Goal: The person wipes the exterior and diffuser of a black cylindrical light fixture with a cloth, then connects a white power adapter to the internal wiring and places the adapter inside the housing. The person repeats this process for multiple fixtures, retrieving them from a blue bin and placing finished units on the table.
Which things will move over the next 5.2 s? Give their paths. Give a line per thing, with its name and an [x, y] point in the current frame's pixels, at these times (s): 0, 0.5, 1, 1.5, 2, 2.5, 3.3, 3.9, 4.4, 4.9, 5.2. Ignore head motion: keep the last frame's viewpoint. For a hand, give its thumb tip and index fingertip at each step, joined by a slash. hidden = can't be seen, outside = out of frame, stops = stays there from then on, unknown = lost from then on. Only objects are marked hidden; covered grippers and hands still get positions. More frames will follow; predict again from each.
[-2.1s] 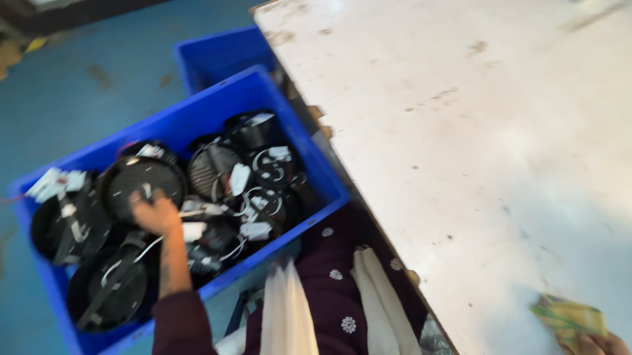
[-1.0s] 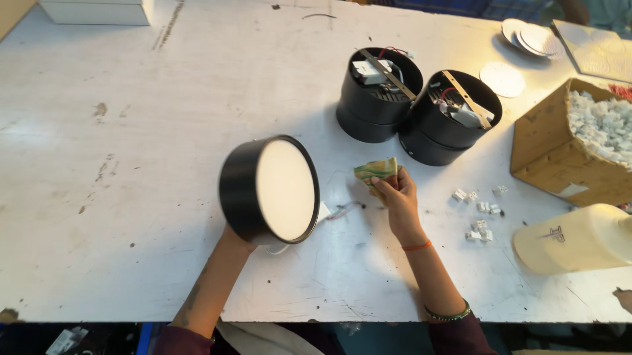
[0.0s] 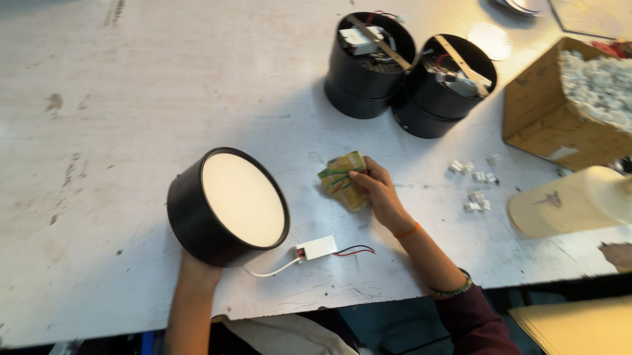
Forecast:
black round light fixture with white diffuser: [228, 207] [259, 220] [269, 240] [266, 217] [274, 236] [276, 218] [252, 265] [276, 275] [277, 284] [276, 268] [244, 295]
yellow-green patterned cloth: [345, 179] [351, 169] [248, 210] [252, 262] [246, 190] [251, 253] [258, 254] [284, 205] [255, 221] [244, 334] [271, 242]
white power adapter with wires: [317, 248] [317, 248] [313, 271] [311, 282] [308, 294] [317, 313] [305, 312] [312, 310] [302, 331] [301, 319] [301, 312]
left hand: [201, 205]/[215, 194] [236, 209]/[244, 198] [256, 215]/[253, 203] [260, 217]/[247, 201] [244, 215]/[257, 221] [256, 216]/[267, 195] [291, 293]/[219, 239] [278, 320]/[246, 292] [284, 333]/[230, 311] [261, 328]/[208, 289] [246, 341]/[184, 305]
right hand: [352, 172]/[345, 165] [356, 180]/[360, 177] [254, 263]/[233, 201] [245, 338]/[210, 298] [290, 162]/[267, 184] [233, 331]/[204, 286] [283, 281]/[253, 240] [328, 203]/[281, 202] [311, 205]/[253, 227] outside/[207, 332] [321, 278]/[277, 234]

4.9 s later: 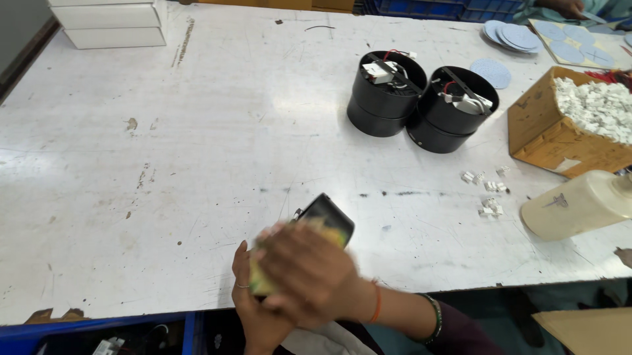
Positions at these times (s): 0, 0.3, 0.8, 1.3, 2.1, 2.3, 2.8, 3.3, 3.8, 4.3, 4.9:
black round light fixture with white diffuser: [311, 232] [283, 256] [269, 222] [272, 214] [278, 223] [276, 221] [282, 226] [276, 218] [268, 217] [272, 218] [258, 218]
yellow-green patterned cloth: [296, 251] [313, 197] [320, 193] [288, 186] [273, 221] [301, 239] [272, 209] [263, 205] [314, 187] [324, 213] [287, 269]
white power adapter with wires: [332, 278] [331, 272] [331, 272] [331, 272] [331, 272] [331, 272] [331, 272] [331, 272] [333, 259] stops
left hand: [298, 281]/[256, 245] [283, 295]/[234, 260] [245, 238]/[232, 226] [252, 226]/[229, 209] [248, 232]/[231, 209] [249, 232]/[232, 210] [250, 235]/[235, 210] [248, 231]/[230, 209] [246, 233]/[224, 211] [250, 236]/[224, 213] [241, 241]/[208, 223]
right hand: [273, 286]/[266, 251] [353, 221]/[316, 196] [328, 209]/[319, 188] [285, 212]/[273, 185] [285, 243]/[252, 246] [312, 250]/[286, 253] [275, 230]/[248, 223] [264, 224]/[244, 212] [319, 201]/[295, 196] [318, 242]/[305, 239] [316, 286]/[285, 274]

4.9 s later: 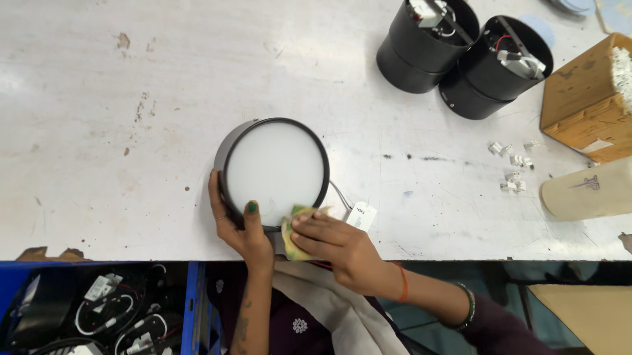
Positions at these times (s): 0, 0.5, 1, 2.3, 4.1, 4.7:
black round light fixture with white diffuser: [274, 174] [269, 170] [282, 175] [293, 223] [263, 196] [263, 196]
yellow-green patterned cloth: [301, 231] [403, 167] [411, 163] stops
white power adapter with wires: [359, 219] [359, 219] [362, 229] [377, 158] hidden hidden
left hand: [255, 198]/[216, 173] [244, 190]/[209, 169] [275, 193]/[232, 163] [292, 277]/[318, 274] unknown
right hand: [331, 251]/[301, 236] [414, 167]/[416, 146] [357, 265]/[343, 255] [383, 200]/[370, 187] [362, 186]/[367, 166] [458, 172]/[465, 158]

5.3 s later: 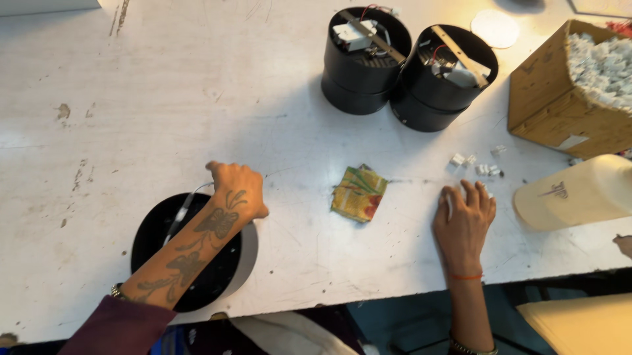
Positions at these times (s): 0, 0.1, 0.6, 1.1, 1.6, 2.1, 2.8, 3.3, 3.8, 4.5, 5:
white power adapter with wires: hidden hidden [272, 189] [262, 190] [265, 204] [269, 211] [262, 213] [261, 215] [262, 214] stops
small white wire connector: hidden hidden hidden [471, 190] [459, 197] [327, 208] [318, 214] [317, 212] [318, 217] [321, 221] [321, 222]
left hand: [256, 212]/[240, 202] [250, 210]/[249, 206] [269, 181]/[265, 166] [274, 220]/[302, 216] [309, 223]/[315, 215] [308, 221]/[308, 221] [301, 225]/[301, 221] [297, 229]/[296, 224] [300, 229]/[300, 226] [304, 232]/[304, 229] [306, 228]/[304, 228]
right hand: [444, 201]/[446, 189] [443, 201]/[446, 190] [449, 202]/[457, 187] [458, 204]/[464, 193] [451, 195]/[454, 186] [325, 212]/[318, 210] [317, 217]/[308, 216] [319, 219]/[311, 215] [318, 224]/[310, 218] [320, 233]/[314, 218] [319, 231]/[320, 220]

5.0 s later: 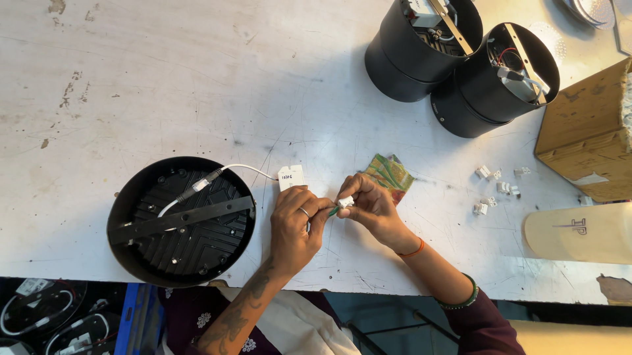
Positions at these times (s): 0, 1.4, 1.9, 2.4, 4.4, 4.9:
left hand: [333, 207]/[330, 206] [318, 202]/[320, 194] [314, 204]/[324, 193] [318, 203]/[317, 197] unknown
right hand: [342, 212]/[345, 200] [343, 203]/[336, 198] [342, 203]/[335, 193] [339, 208]/[331, 199] [329, 206]/[315, 182] unknown

